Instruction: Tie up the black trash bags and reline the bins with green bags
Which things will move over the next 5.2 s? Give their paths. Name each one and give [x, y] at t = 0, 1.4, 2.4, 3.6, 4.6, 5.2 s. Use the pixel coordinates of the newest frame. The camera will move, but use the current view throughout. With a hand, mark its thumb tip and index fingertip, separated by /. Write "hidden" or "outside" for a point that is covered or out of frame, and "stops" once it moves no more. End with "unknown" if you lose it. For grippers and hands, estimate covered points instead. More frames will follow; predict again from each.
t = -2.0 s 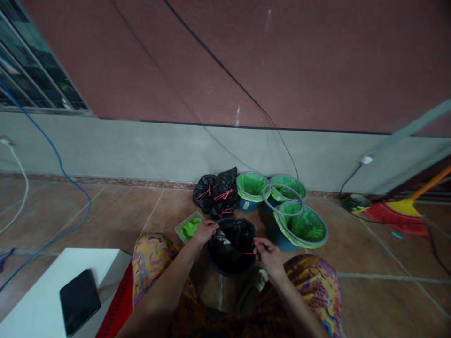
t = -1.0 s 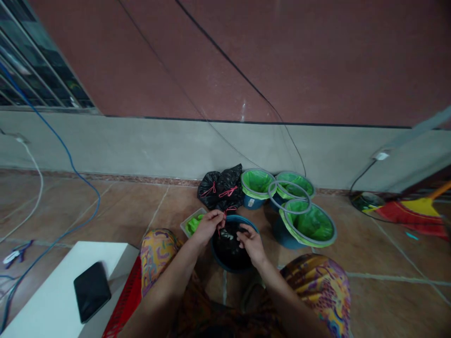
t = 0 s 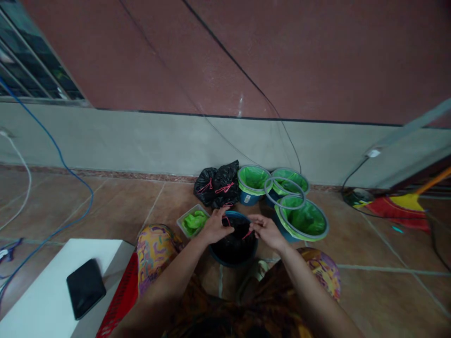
left hand: [233, 230]/[231, 209] [238, 214]/[250, 200] [236, 225]/[237, 231] [234, 232]/[236, 233] [236, 231]/[235, 232] [230, 228]/[232, 232]
right hand: [249, 225]/[246, 219] [233, 225]/[230, 223] [245, 225]/[237, 224] [233, 244]/[232, 250] [234, 232]/[235, 231] [239, 224]/[239, 227]

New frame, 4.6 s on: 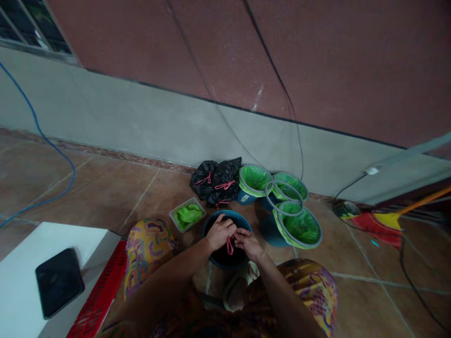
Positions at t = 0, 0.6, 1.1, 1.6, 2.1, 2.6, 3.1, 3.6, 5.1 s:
left hand: [235, 233]/[234, 235] [229, 229]/[230, 233] [221, 234]/[220, 240] unknown
right hand: [234, 235]/[234, 234] [239, 227]/[239, 229] [245, 232]/[248, 235] [245, 234]/[248, 240] [236, 234]/[233, 237] [240, 223]/[236, 223] [235, 235]/[230, 236] [237, 233]/[231, 230] [238, 232]/[238, 226]

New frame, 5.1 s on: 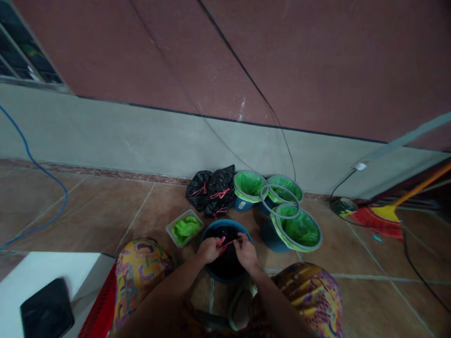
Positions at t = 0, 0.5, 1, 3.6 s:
black trash bag with pink drawstring: [228, 257] [226, 251] [232, 245] [200, 193]
left hand: [221, 251]/[220, 252] [218, 268]/[220, 250] [224, 246]/[223, 226] unknown
right hand: [236, 243]/[236, 236] [234, 255]/[227, 250] [242, 227]/[235, 222] [227, 236]/[226, 236]

